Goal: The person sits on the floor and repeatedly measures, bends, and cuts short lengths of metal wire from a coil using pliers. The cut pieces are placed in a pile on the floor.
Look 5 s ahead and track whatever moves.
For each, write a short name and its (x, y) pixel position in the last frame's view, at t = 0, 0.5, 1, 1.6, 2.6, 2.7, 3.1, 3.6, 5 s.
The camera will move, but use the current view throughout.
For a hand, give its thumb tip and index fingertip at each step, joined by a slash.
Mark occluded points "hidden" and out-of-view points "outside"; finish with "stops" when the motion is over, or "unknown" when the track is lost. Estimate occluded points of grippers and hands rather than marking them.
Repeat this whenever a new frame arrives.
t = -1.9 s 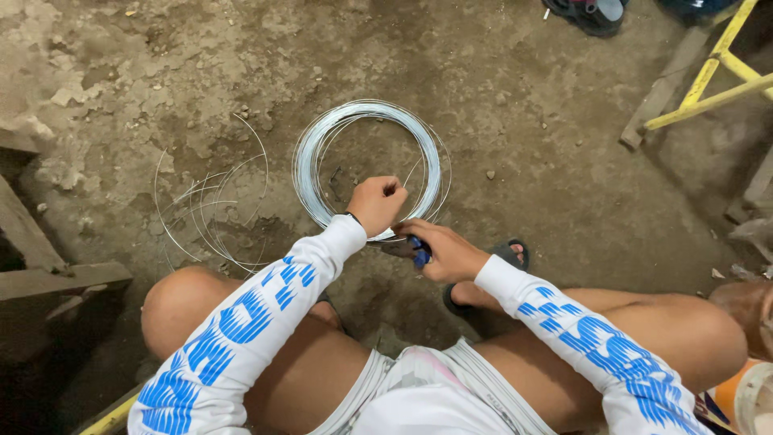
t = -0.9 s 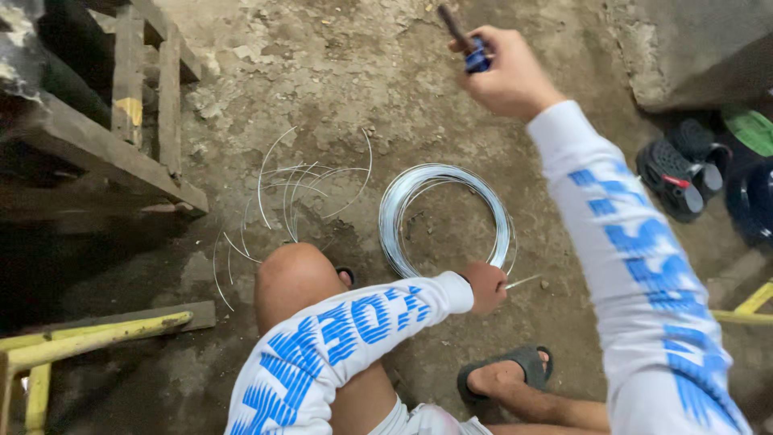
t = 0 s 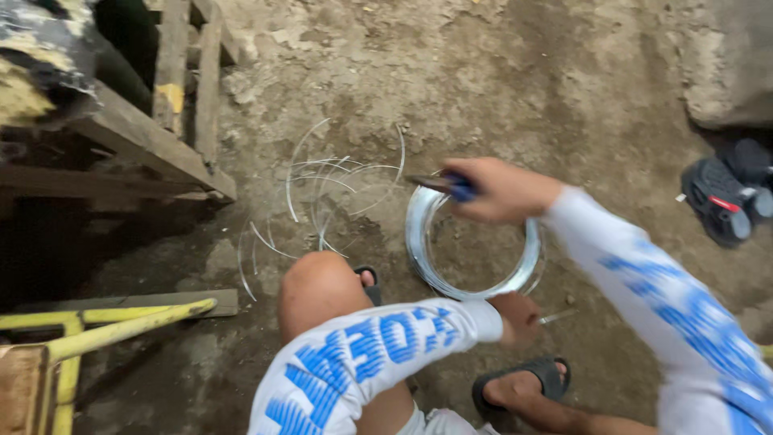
blue-handled pliers: (449, 185) (505, 426) (490, 414) stops
coil of silver wire: (473, 236) (473, 236) (473, 236) (483, 265) (493, 267) (505, 269) (508, 279) (515, 276) (514, 270)
short curved wire length: (553, 318) (563, 286) (588, 288) (551, 219) (549, 242) (559, 244) (558, 237) (567, 238) (559, 239)
left hand: (531, 331)/(526, 328) (557, 290)/(553, 285) (575, 281)/(566, 274) (547, 213)/(539, 219) (546, 236)/(543, 245) (553, 241)/(549, 250) (537, 211)/(550, 221) (541, 218)/(554, 215) (552, 217)/(545, 201)
right hand: (459, 212)/(454, 189) (498, 434)/(497, 410) (519, 350)/(545, 333) (508, 350)/(502, 346) (610, 288)/(592, 277) (629, 280)/(602, 270) (605, 286)/(589, 279) (590, 261)/(580, 259) (577, 263)/(562, 254)

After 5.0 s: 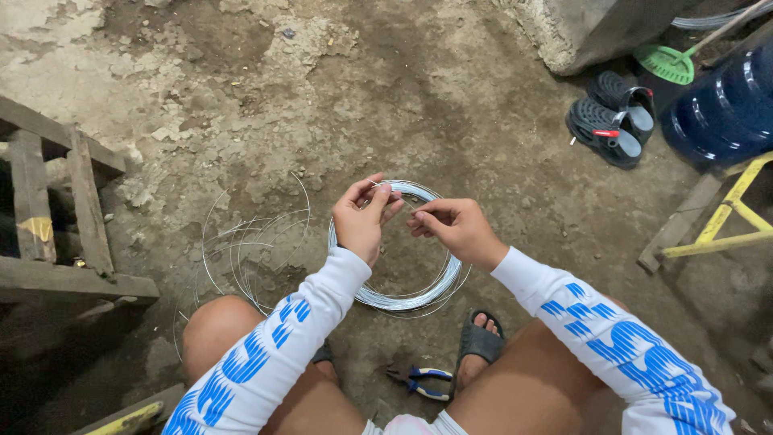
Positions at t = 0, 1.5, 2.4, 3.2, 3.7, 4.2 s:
left hand: (384, 187)/(381, 176) (394, 194)/(385, 181) (393, 193)/(386, 191) (390, 193)/(386, 188) (390, 193)/(380, 180) (391, 193)/(384, 187)

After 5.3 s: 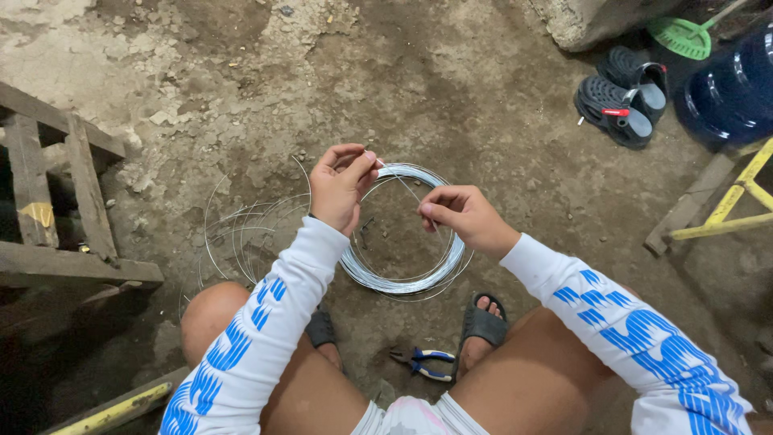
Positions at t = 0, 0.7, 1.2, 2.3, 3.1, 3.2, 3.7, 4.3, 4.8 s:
coil of silver wire: (400, 228) (400, 230) (397, 228) (417, 233) (452, 246) (449, 250) (443, 249) (438, 241) (431, 242)
left hand: (368, 156)/(360, 146) (421, 195)/(422, 200) (405, 181)/(406, 187) (412, 180)/(414, 181) (389, 170)/(392, 172) (396, 183)/(398, 183) (397, 187)/(397, 190) (399, 179)/(399, 179) (411, 195)/(409, 196)
right hand: (427, 208)/(420, 212) (429, 202)/(424, 205) (425, 202)/(420, 207) (420, 186)/(417, 193) (416, 203)/(410, 206) (417, 201)/(409, 204) (408, 204)/(401, 207) (414, 201)/(407, 204) (416, 203)/(409, 207)

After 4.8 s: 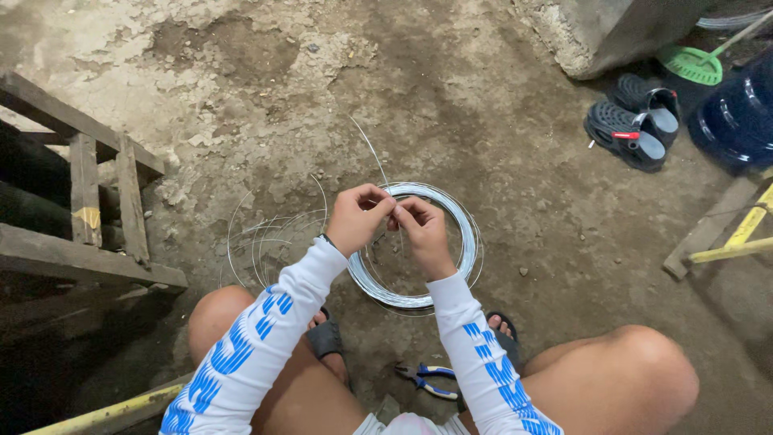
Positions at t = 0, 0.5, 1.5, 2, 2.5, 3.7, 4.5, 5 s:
short curved wire length: (388, 187) (374, 185) (362, 168) (380, 250) (377, 253) (378, 251) (382, 253) (393, 268)
left hand: (391, 201)/(391, 203) (375, 182)/(374, 188) (390, 212)/(389, 198) (375, 264)/(363, 262) (374, 257)/(363, 257) (375, 258)/(365, 257) (378, 258)/(369, 256) (384, 265)/(380, 264)
right hand: (397, 209)/(391, 213) (391, 214)/(387, 219) (395, 219)/(392, 225) (380, 265)/(383, 269) (384, 255)/(381, 257) (382, 259)/(384, 261) (385, 259)/(385, 260) (443, 265)/(442, 251)

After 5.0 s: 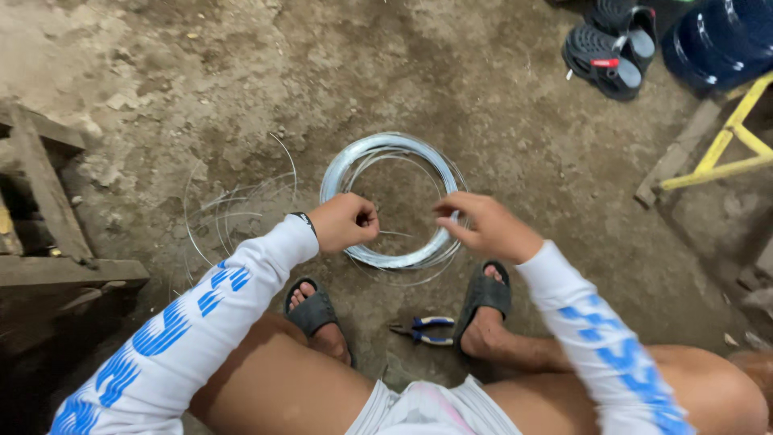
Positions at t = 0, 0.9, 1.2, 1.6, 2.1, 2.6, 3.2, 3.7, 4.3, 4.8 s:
blue-handled pliers: (423, 330) (413, 335) (412, 336) (411, 276) (408, 261) (407, 249) (407, 249) (407, 249) (417, 247) (428, 239)
left hand: (374, 230)/(369, 229) (380, 235)/(373, 235) (378, 232)/(371, 233) (379, 229)/(373, 229) (385, 229)/(379, 232) (390, 236)/(384, 239) (393, 236)/(387, 241) (392, 237)/(386, 240) (393, 236)/(389, 239) (391, 231)/(392, 232)
right hand: (442, 225)/(439, 209) (421, 331)/(418, 318) (415, 344)/(414, 326) (411, 295)/(396, 282) (404, 278)/(395, 262) (406, 269)/(394, 248) (404, 268)/(394, 248) (402, 266)/(395, 250) (400, 256)/(402, 257) (411, 250)/(415, 254)

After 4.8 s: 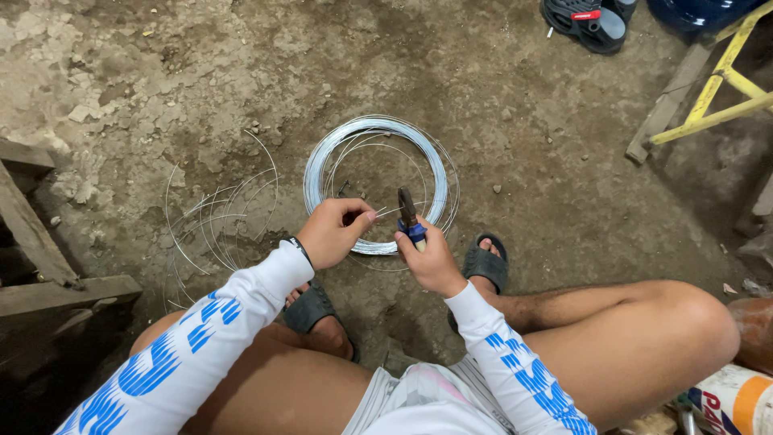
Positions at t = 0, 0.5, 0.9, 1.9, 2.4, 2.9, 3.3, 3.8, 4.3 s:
blue-handled pliers: (411, 222) (404, 227) (398, 232) (388, 246) (385, 246) (385, 247) (383, 246) (378, 255) (375, 319)
short curved wire length: (380, 213) (380, 213) (375, 215) (388, 220) (385, 219) (384, 219) (379, 220) (365, 208) (370, 205)
left hand: (373, 216)/(374, 218) (374, 214)/(369, 218) (376, 200)/(358, 205) (385, 224)/(381, 226) (380, 221)/(378, 216) (379, 223)/(377, 219) (374, 223)/(373, 227) (361, 206)/(357, 211) (361, 206)/(357, 207)
right hand: (396, 235)/(400, 238) (389, 237)/(392, 242) (387, 244)/(390, 242) (378, 254)/(387, 250) (382, 258)/(387, 248) (384, 258)/(391, 248) (385, 258)/(390, 243) (382, 272)/(386, 259) (377, 328)/(382, 302)

